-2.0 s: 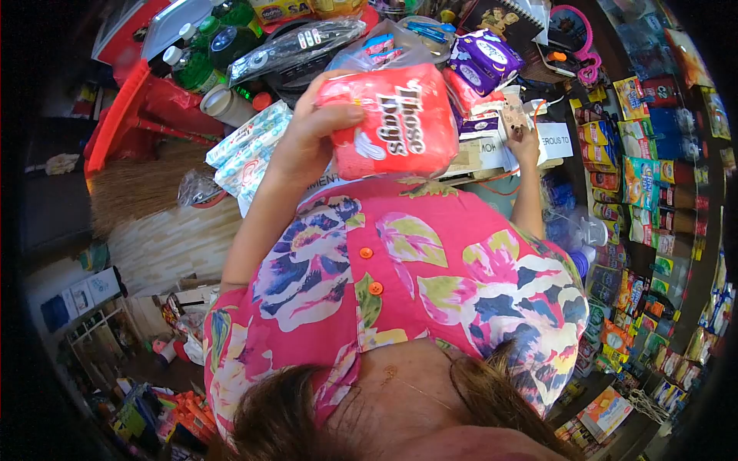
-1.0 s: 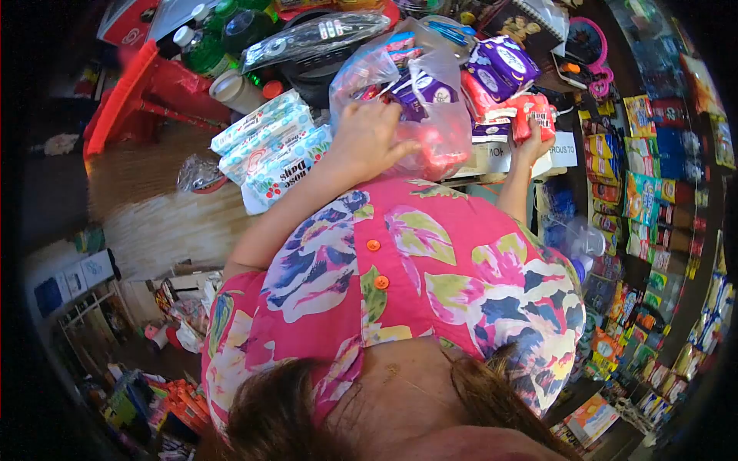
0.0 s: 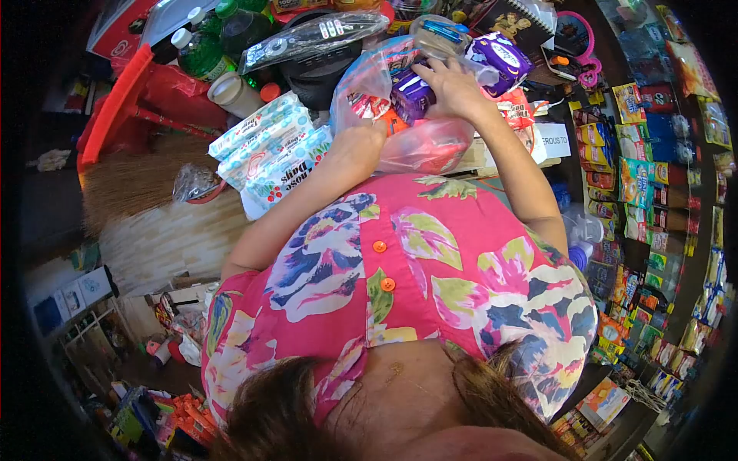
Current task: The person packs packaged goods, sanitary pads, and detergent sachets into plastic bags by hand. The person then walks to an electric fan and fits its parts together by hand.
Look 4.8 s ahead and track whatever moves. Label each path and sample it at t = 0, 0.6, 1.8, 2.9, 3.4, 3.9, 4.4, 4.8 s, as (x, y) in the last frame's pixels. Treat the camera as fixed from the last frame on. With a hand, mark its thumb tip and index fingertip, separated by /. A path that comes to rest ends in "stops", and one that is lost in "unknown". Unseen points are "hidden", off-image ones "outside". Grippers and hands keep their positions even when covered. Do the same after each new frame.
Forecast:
purple sanitary pad pack: (413, 95) (508, 62) (497, 62) (490, 51) stops
red sanitary pad pack: (431, 150) (431, 150) (420, 107) (534, 72) stops
clear plastic bag of detergent sachets: (401, 106) (410, 108) (411, 91) (405, 105) (399, 105) (387, 103) (384, 110) (394, 110)
left hand: (375, 139)/(376, 132) (394, 161)/(388, 148) (409, 135)/(409, 101) (397, 141)/(389, 100) (420, 189)/(438, 171) (362, 131)/(359, 115) (350, 125)/(350, 120) (377, 90)/(380, 91)
right hand: (431, 108)/(417, 70) (517, 84)/(551, 51) (526, 74)/(534, 65) (550, 70)/(561, 81) (471, 72)/(468, 70) (412, 135)/(398, 111) (404, 162)/(403, 152) (398, 165)/(396, 158)

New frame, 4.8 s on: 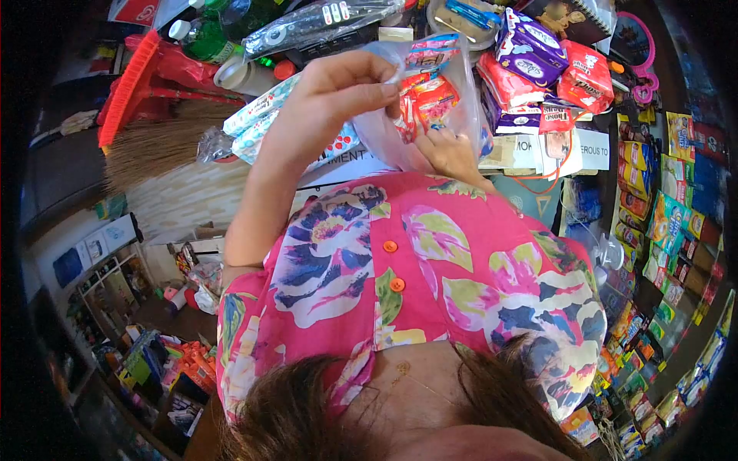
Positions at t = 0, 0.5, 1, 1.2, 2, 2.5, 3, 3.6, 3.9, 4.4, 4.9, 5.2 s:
clear plastic bag of detergent sachets: (420, 101) (418, 122) (314, 245) (297, 319) (270, 292) (284, 276) (286, 276) (278, 284) (288, 256) (252, 266) (203, 280) (177, 246)
bunch of white and blue pad packs: (258, 124) (258, 124) (258, 124) (258, 124) (321, 66) (303, 92) (284, 96) (373, 97) (387, 74) (400, 74) (407, 80) (405, 71)
small white plastic fan pin: hidden (323, 41) (244, 241) (238, 277) (233, 336) (268, 323) (274, 315) (271, 302) (255, 296) (229, 285) (179, 280) (149, 261)
left hand: (393, 90)/(398, 88) (287, 81)/(376, 26) (146, 433)/(102, 368) outside/(162, 448) (241, 345)/(239, 322) (273, 326)/(274, 313) (278, 314)/(283, 305) (277, 299)/(286, 294) (274, 289)/(281, 292) (234, 283)/(243, 285) (183, 279)/(192, 276) (152, 256)/(159, 264)
right hand: (422, 153)/(422, 146) (426, 159)/(408, 120) (377, 211)/(359, 182) (387, 258)/(363, 240) (360, 78)/(345, 68) (343, 115)/(307, 100) (315, 102)/(282, 89) (419, 104)/(395, 79) (432, 77)/(411, 62) (403, 103)/(388, 62) (385, 109)/(376, 64) (359, 106)/(361, 66)

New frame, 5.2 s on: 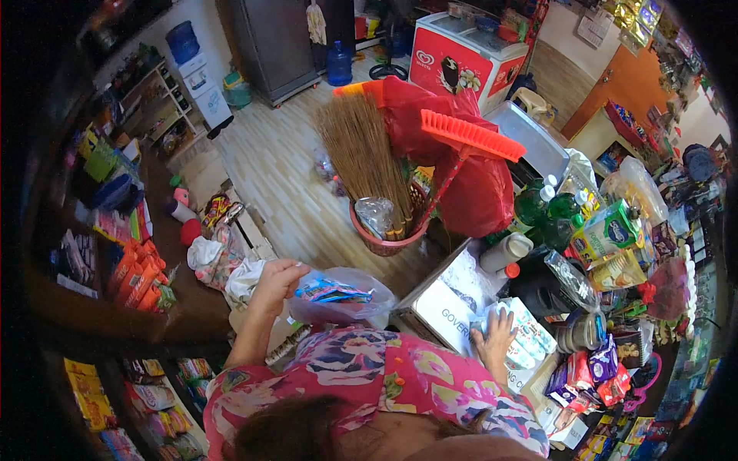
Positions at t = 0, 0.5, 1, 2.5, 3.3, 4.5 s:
clear plastic bag of detergent sachets: (340, 296) (298, 189) (242, 132) (275, 80) (308, 26) (345, 16)
bunch of white and blue pad packs: (519, 340) (487, 296) hidden hidden hidden hidden
small white plastic fan pin: (299, 265) (269, 173) hidden (260, 58) (308, 25) hidden
black electric stand fan: (398, 29) (398, 29) (398, 29) (398, 29) (398, 29) (398, 11)
left hand: (306, 267)/(302, 277) (274, 174)/(266, 181) (225, 100)/(233, 104) (261, 59)/(261, 60) (308, 25)/(309, 27) (340, 16)/(340, 18)
right hand: (472, 333)/(492, 313) (426, 243)/(434, 238) (259, 151)/(258, 149) (294, 96)/(301, 98) (322, 41)/(323, 41) outside

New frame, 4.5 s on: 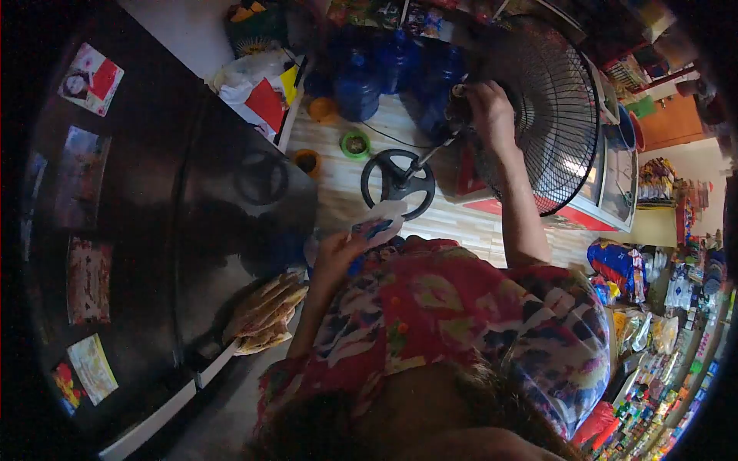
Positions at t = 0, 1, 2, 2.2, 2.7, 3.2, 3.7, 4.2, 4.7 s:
clear plastic bag of detergent sachets: (376, 226) (386, 224) (402, 221) (377, 206) (440, 223) (461, 242) (483, 255) (486, 269) (482, 271)
small white plastic fan pin: hidden hidden (394, 223) (412, 224) (468, 79) hidden hidden hidden hidden
black electric stand fan: (525, 115) (523, 119) (524, 115) (524, 115) (525, 126) (525, 133) (505, 137) (487, 130) (473, 128)
left hand: (361, 242)/(360, 246) (367, 236)/(359, 245) (401, 237)/(389, 236) (410, 235)/(400, 235) (466, 100)/(465, 93) (454, 96)/(452, 95) (435, 85)/(438, 85) (430, 83)/(435, 82) (410, 79)/(411, 77)
right hand: (472, 98)/(470, 94) (472, 86)/(476, 82) (400, 226)/(384, 214) (405, 235)/(399, 229) (447, 247)/(451, 253) (475, 255)/(476, 260) (495, 268)/(503, 277) (509, 272)/(512, 280) (506, 276)/(509, 286)

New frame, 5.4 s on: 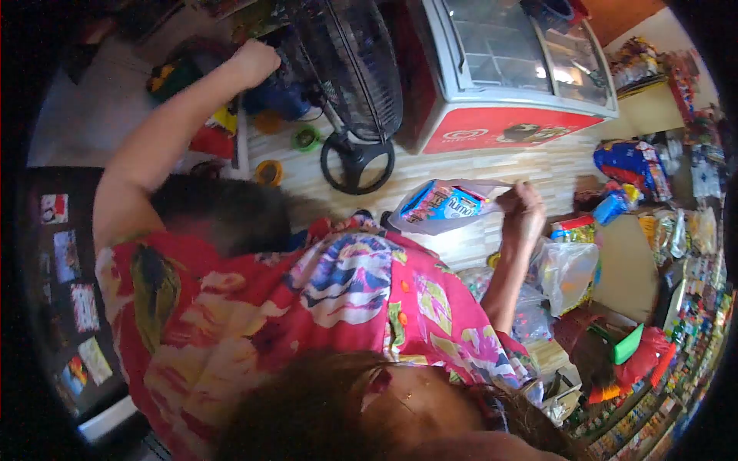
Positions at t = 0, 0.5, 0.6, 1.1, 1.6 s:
clear plastic bag of detergent sachets: (444, 206) (572, 97) (563, 76) (519, 47) (437, 50)
black electric stand fan: (344, 67) (382, 57) (372, 57) (353, 62) (337, 61)
left hand: (257, 71)/(260, 68) (282, 65)/(284, 60) (273, 69)/(274, 63) (254, 89)/(255, 77) (254, 76)/(255, 69)

